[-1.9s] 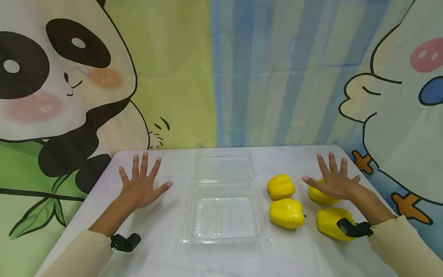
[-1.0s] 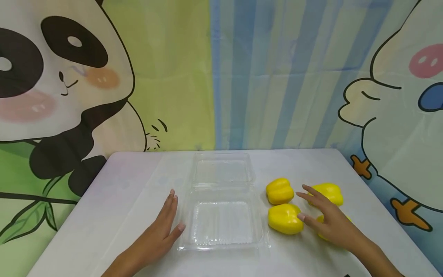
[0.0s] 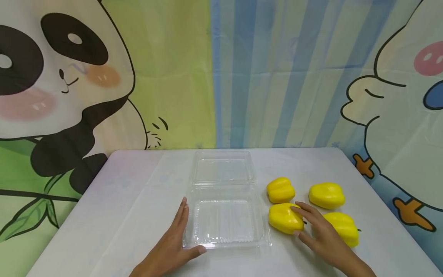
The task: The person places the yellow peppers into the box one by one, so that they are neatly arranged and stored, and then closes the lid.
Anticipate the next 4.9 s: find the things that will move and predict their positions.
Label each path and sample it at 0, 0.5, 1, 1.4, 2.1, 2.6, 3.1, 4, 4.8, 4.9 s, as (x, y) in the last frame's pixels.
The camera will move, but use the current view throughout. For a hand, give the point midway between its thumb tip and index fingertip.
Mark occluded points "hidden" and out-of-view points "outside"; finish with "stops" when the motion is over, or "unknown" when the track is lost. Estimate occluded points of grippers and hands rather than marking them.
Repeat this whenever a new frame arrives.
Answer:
yellow bell pepper: (286, 219) (285, 218) (286, 214) (277, 208) (242, 215) (223, 223) (210, 226) stops
right hand: (290, 221) (289, 220) (293, 215) (285, 210) (249, 216) (229, 225) (214, 228) stops

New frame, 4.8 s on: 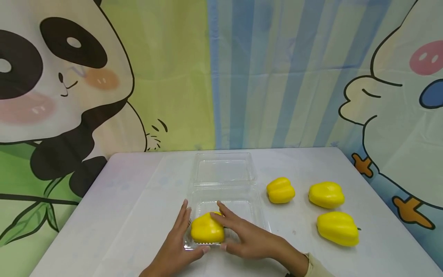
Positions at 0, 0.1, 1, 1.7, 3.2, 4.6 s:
small yellow bell pepper: (280, 191) (280, 191) (280, 191) (280, 191) (278, 189) (271, 182)
right hand: (214, 230) (215, 228) (256, 184) (277, 175) (274, 189) (271, 177)

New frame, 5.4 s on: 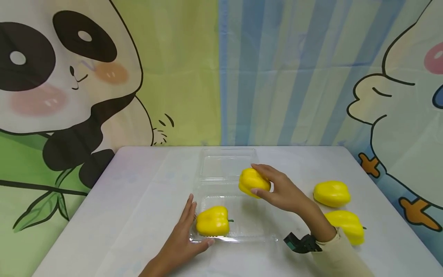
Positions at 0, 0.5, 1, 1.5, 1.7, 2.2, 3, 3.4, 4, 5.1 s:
small yellow bell pepper: (254, 182) (237, 189) (226, 193) (221, 193) (221, 193) (214, 193) (212, 196) (215, 197) (215, 196) (210, 197)
right hand: (250, 179) (232, 186) (220, 192) (214, 191) (213, 191) (208, 191) (204, 194) (208, 192) (216, 193) (213, 196)

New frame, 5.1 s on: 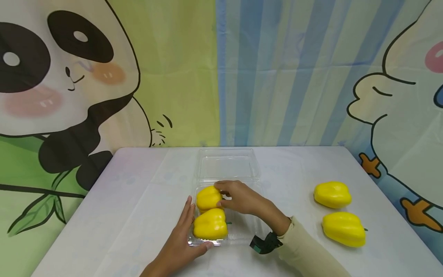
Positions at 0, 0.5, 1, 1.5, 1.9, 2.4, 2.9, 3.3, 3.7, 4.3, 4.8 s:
right hand: (212, 197) (215, 194) (226, 195) (244, 195) (260, 198) (275, 200) (298, 204) (324, 214) (340, 216) (350, 222) (347, 230)

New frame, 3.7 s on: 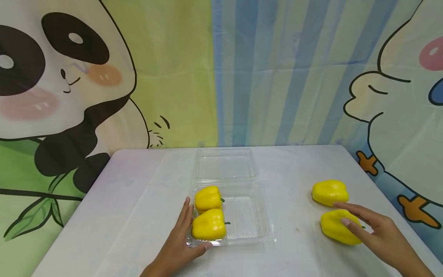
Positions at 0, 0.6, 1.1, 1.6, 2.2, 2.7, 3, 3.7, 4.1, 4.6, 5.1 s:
large yellow bell pepper: (341, 227) (341, 227) (340, 228) (337, 227) (328, 222) (314, 220) (309, 219) (296, 215) (289, 213) (279, 214) (274, 214)
right hand: (337, 214) (348, 220) (345, 228) (344, 227) (336, 222) (320, 219) (314, 218) (302, 213) (296, 211) (285, 211) (280, 211)

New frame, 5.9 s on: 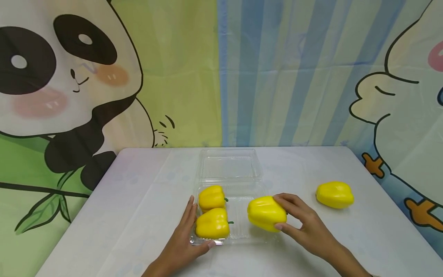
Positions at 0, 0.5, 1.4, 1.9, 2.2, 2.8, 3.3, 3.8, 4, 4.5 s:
large yellow bell pepper: (267, 214) (261, 215) (252, 220) (250, 221) stops
right hand: (274, 213) (267, 214) (255, 220) (252, 222) (253, 220) (251, 220) (250, 222) (249, 218) stops

